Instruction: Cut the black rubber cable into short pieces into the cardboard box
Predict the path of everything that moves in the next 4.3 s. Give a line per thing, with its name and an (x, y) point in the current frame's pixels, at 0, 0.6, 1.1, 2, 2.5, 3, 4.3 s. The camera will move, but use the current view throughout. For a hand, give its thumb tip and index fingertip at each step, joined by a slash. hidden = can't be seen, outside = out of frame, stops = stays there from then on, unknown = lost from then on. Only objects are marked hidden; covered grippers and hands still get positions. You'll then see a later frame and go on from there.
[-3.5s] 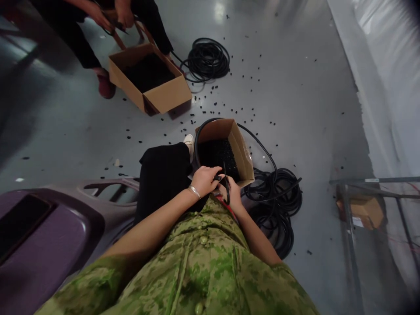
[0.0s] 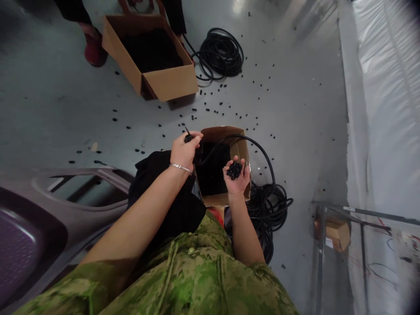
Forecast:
right hand: (248, 165)/(243, 160) (244, 165)/(236, 161) (240, 167)/(236, 160) (228, 171)/(232, 162) (224, 173)/(230, 165) (226, 171)/(231, 164) (227, 176)/(229, 170)

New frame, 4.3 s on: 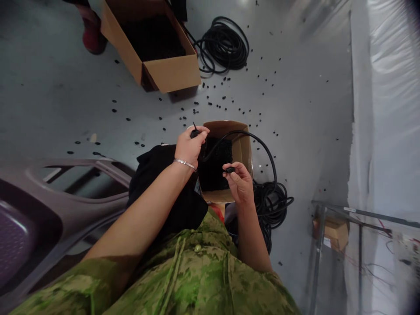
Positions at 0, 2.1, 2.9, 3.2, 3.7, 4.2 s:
black-handled scissors: (198, 133) (188, 119) (200, 131) (196, 128) (191, 130) (191, 131)
long black rubber cable: (252, 136) (236, 110) (263, 137) (261, 138) (262, 140) (264, 143)
handful of black rubber pieces: hidden (210, 177) (238, 170) (238, 169) (238, 170) (235, 169)
left hand: (208, 131)/(207, 131) (196, 117)/(195, 117) (213, 128)/(208, 127) (209, 126)/(204, 127) (205, 127)/(201, 127) (204, 127)/(200, 127)
right hand: (229, 173)/(231, 166) (209, 170)/(209, 171) (252, 165)/(243, 156) (254, 162)/(243, 152) (251, 164)/(244, 154) (248, 161)/(244, 155)

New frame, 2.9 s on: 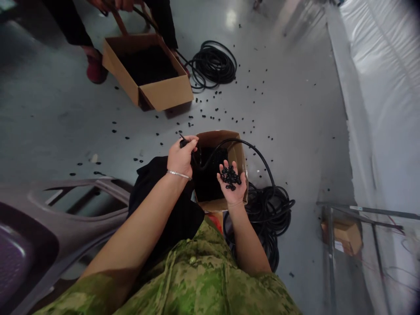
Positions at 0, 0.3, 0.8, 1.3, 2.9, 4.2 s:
black-handled scissors: (187, 143) (183, 141) (178, 143) (178, 144) (205, 199) hidden
long black rubber cable: (247, 143) (246, 143) (246, 145) (248, 148) (253, 169) (259, 156)
left hand: (199, 138)/(195, 139) (195, 138)/(192, 138) (190, 139)/(187, 139) (190, 139)/(187, 139) (212, 201)/(212, 198) (220, 239)/(223, 231)
right hand: (243, 170)/(233, 162) (243, 167)/(233, 158) (241, 170)/(234, 161) (239, 166)/(235, 161) (202, 210)/(205, 191) unknown

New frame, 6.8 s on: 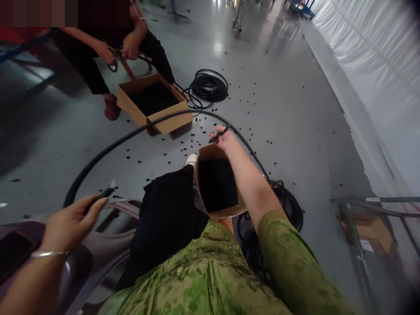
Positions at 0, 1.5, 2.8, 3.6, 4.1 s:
black-handled scissors: hidden (232, 211) (223, 214) (220, 212) (218, 211)
long black rubber cable: (197, 111) (234, 143) (232, 143) (234, 143) (236, 143)
left hand: (103, 199)/(101, 203) (218, 201)/(220, 200) (216, 200)/(218, 201) (213, 201)/(215, 201) (211, 199)/(212, 199)

